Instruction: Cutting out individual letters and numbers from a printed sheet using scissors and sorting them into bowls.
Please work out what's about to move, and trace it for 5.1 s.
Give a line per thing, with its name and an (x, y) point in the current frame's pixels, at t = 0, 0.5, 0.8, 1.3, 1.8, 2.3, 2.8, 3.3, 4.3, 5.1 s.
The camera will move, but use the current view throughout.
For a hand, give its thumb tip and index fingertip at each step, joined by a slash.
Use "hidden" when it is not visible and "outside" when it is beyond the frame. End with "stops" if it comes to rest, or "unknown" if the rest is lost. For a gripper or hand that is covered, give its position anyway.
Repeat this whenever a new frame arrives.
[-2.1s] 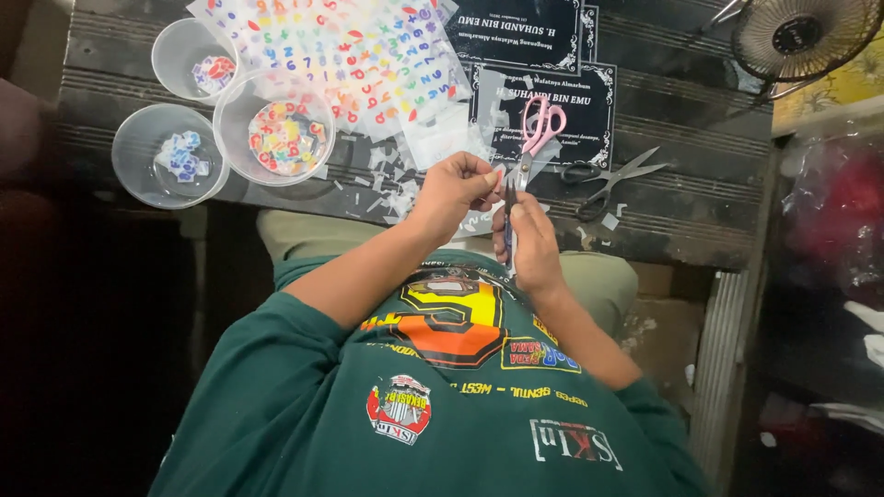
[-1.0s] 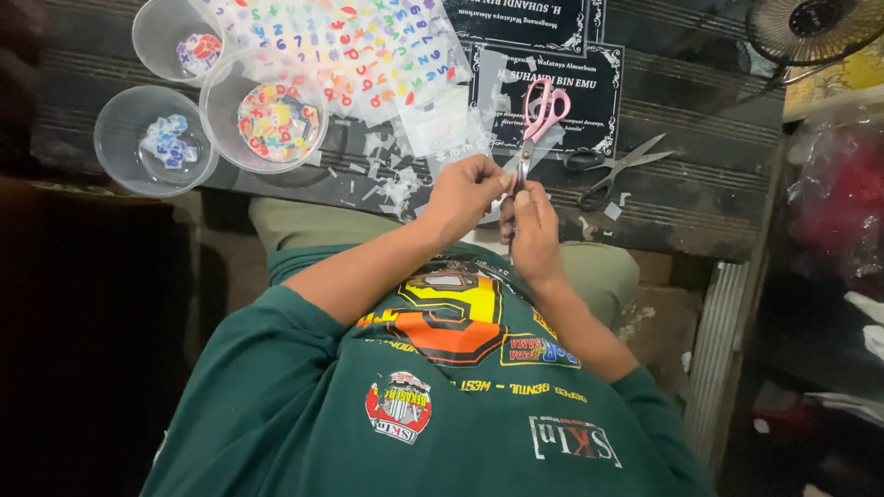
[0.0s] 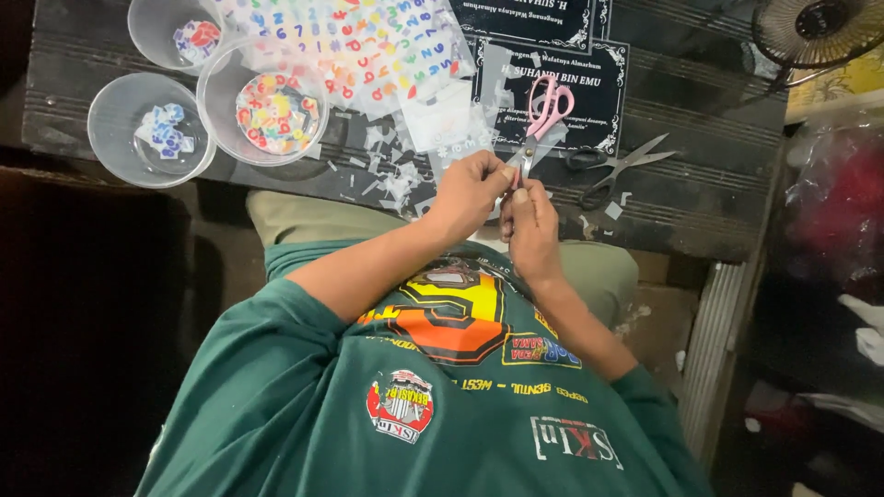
small thread snips: (518, 203) (519, 203) (519, 203) (519, 202) (519, 202) (540, 207) (541, 191) (536, 194) (507, 219) (504, 216)
small red cutout piece: (515, 178) (516, 179) (516, 180) (517, 179) (516, 179) (511, 189) (511, 191) (506, 182) (498, 162) (499, 165)
left hand: (506, 170)/(507, 182) (507, 169)/(508, 182) (509, 171)/(509, 182) (508, 172)/(511, 183) (509, 173)/(508, 181) (506, 182)/(508, 184) (502, 184)/(508, 180) (505, 178)/(504, 185) (496, 165)/(494, 160) (497, 159)/(489, 158)
right hand: (525, 191)/(503, 197) (524, 188)/(503, 201) (525, 190)/(504, 198) (523, 190)/(504, 198) (524, 189)/(505, 197) (554, 179)/(531, 173) (514, 196)/(523, 174) (522, 184)/(519, 172) (519, 194)/(493, 202) (512, 193)/(488, 202)

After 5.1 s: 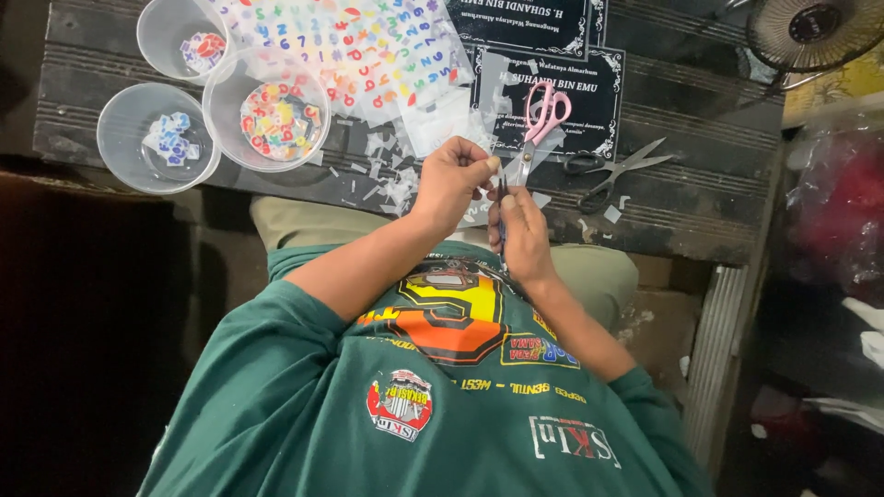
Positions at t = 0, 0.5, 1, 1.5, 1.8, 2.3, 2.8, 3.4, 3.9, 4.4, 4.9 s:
small thread snips: (503, 218) (507, 206) stops
small red cutout piece: (497, 168) (504, 177) (505, 179) (506, 180) (505, 178) (506, 178) (505, 180) (505, 183) (505, 185) (511, 177) (509, 184)
left hand: (496, 162)/(488, 162) (498, 168)/(495, 167) (502, 169)/(498, 167) (501, 171)/(499, 168) (499, 167)/(498, 165) (499, 167)/(497, 164) (502, 170)/(500, 167) (498, 174)/(498, 173) (500, 179)/(503, 176) (506, 181)/(502, 184) (503, 177)/(502, 186)

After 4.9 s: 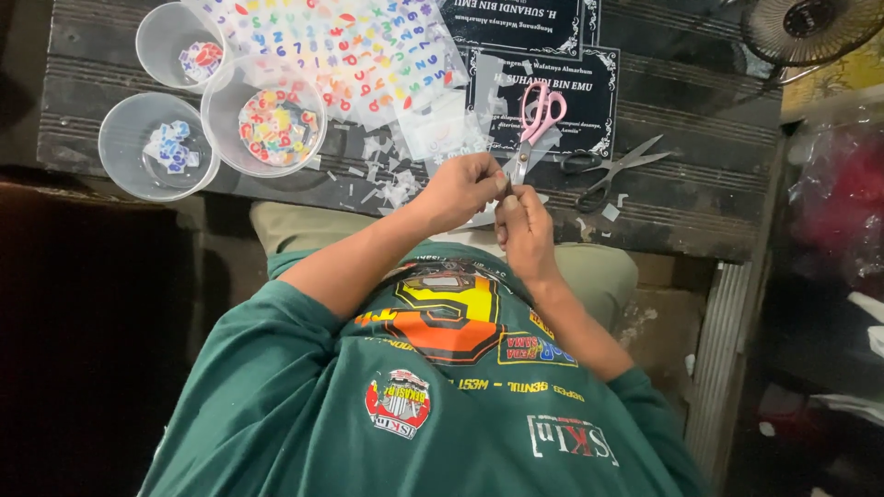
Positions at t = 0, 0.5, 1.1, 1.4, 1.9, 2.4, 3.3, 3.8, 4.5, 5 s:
small thread snips: (508, 207) (511, 208) (512, 203) (531, 211) (540, 222) (541, 221) (540, 226) (536, 216) (526, 205) (536, 204)
small red cutout piece: (506, 185) (509, 187) hidden hidden hidden hidden (181, 40) stops
small sheet of printed letters and numbers: (466, 150) (466, 150) (466, 150) (466, 150) (466, 150) (466, 150) (466, 150) (466, 150) (471, 171) (457, 136)
left hand: (500, 178)/(499, 186) (502, 184)/(501, 190) (503, 184)/(496, 187) (463, 162)/(460, 170) (331, 118)/(320, 118) (257, 105)/(260, 113) (172, 69)/(171, 52) (368, 141)/(359, 115) (437, 231)/(450, 199) (429, 178)/(430, 176)
right hand: (511, 193)/(495, 212) (516, 194)/(499, 212) (513, 192)/(501, 211) (538, 191)/(523, 188) (553, 198)/(543, 194) (550, 199)/(543, 194) (551, 205)/(545, 199) (552, 197)/(540, 187) (514, 205)/(516, 206) (524, 199)/(524, 199)

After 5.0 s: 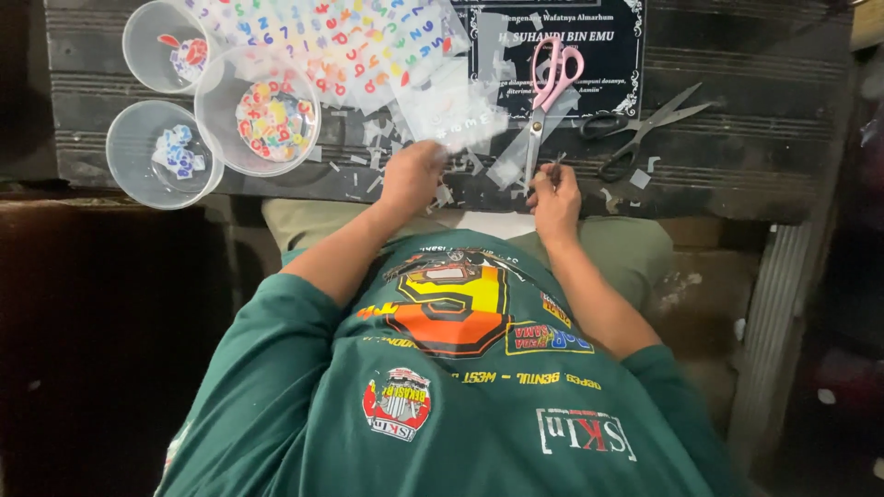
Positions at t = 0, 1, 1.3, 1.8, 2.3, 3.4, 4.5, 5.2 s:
small thread snips: (554, 178) (535, 200) (528, 201) (521, 206) (516, 208) (523, 212) (546, 235) (540, 234)
small sheet of printed letters and numbers: (456, 117) (476, 133) (478, 135) (473, 145) (468, 148) (472, 148) (483, 72) (494, 75)
left hand: (437, 160)/(438, 158) (443, 137)/(446, 120) (458, 142)/(456, 128) (468, 183)/(459, 166) (463, 188)/(453, 179) (469, 189)/(462, 171) (485, 148)/(484, 124) (482, 139)/(473, 114)
right hand: (541, 174)/(541, 173) (540, 172)/(522, 169) (510, 188)/(511, 189) (508, 191)/(507, 191) (506, 201)/(501, 191) (525, 192)/(511, 197) (550, 222)/(531, 202) (553, 219)/(521, 211)

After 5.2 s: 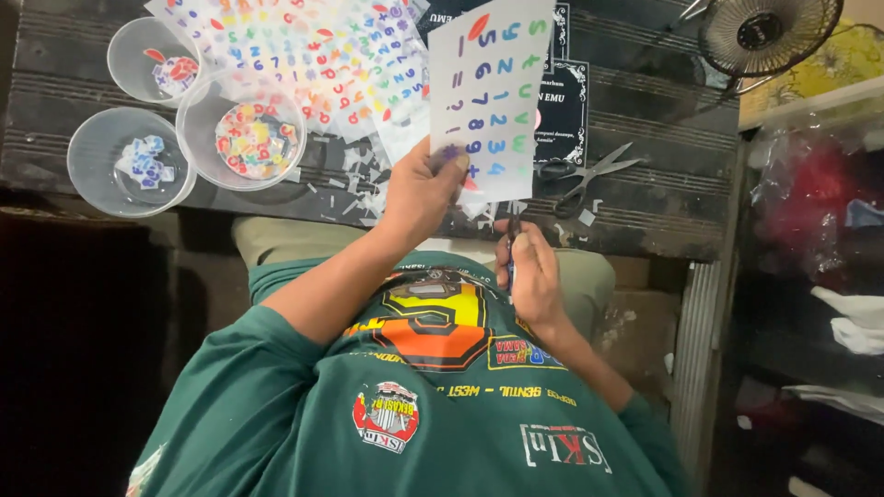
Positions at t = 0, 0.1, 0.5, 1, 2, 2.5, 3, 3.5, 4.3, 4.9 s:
small thread snips: (512, 248) (512, 248) (522, 235) (522, 235) (508, 219) stops
small sheet of printed letters and numbers: (489, 101) (499, 110) (505, 124) (509, 125) (489, 117) (494, 122) (498, 123) stops
left hand: (467, 160)/(457, 140) (468, 167)/(469, 152) (478, 183)/(482, 169) (477, 176)/(479, 162) (468, 163)/(467, 150) (466, 167)/(470, 159) (465, 172)/(465, 169) (468, 171)/(467, 170) stops
right hand: (525, 234)/(495, 228) (524, 227)/(493, 228) (528, 218)/(502, 249) (528, 219)/(504, 253) (513, 208)/(491, 218) (512, 208)/(491, 233) (511, 208)/(493, 238) (514, 208)/(492, 239) (513, 209)/(493, 240) (517, 208)/(499, 240)

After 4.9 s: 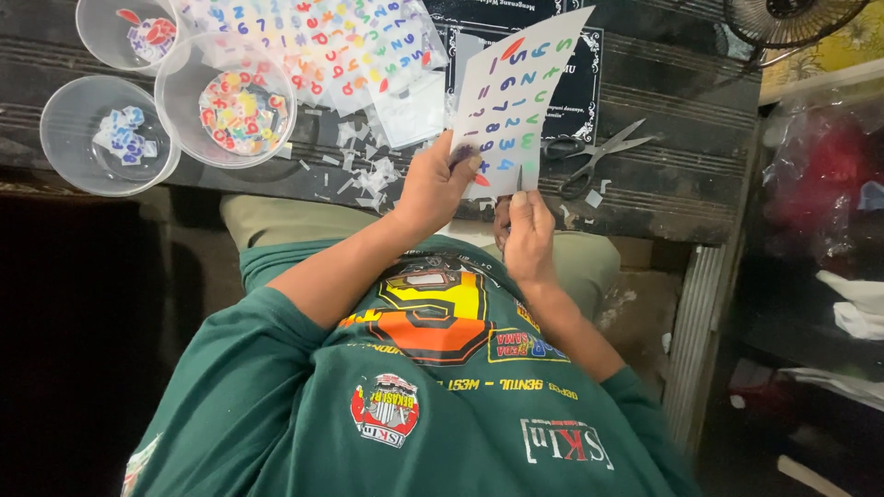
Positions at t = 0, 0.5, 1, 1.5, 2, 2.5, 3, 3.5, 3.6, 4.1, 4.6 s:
small sheet of printed letters and numbers: (511, 104) (513, 104) (514, 106) (512, 109) (512, 108) (511, 108) (514, 108) (513, 109) (513, 109) (498, 104) (486, 114)

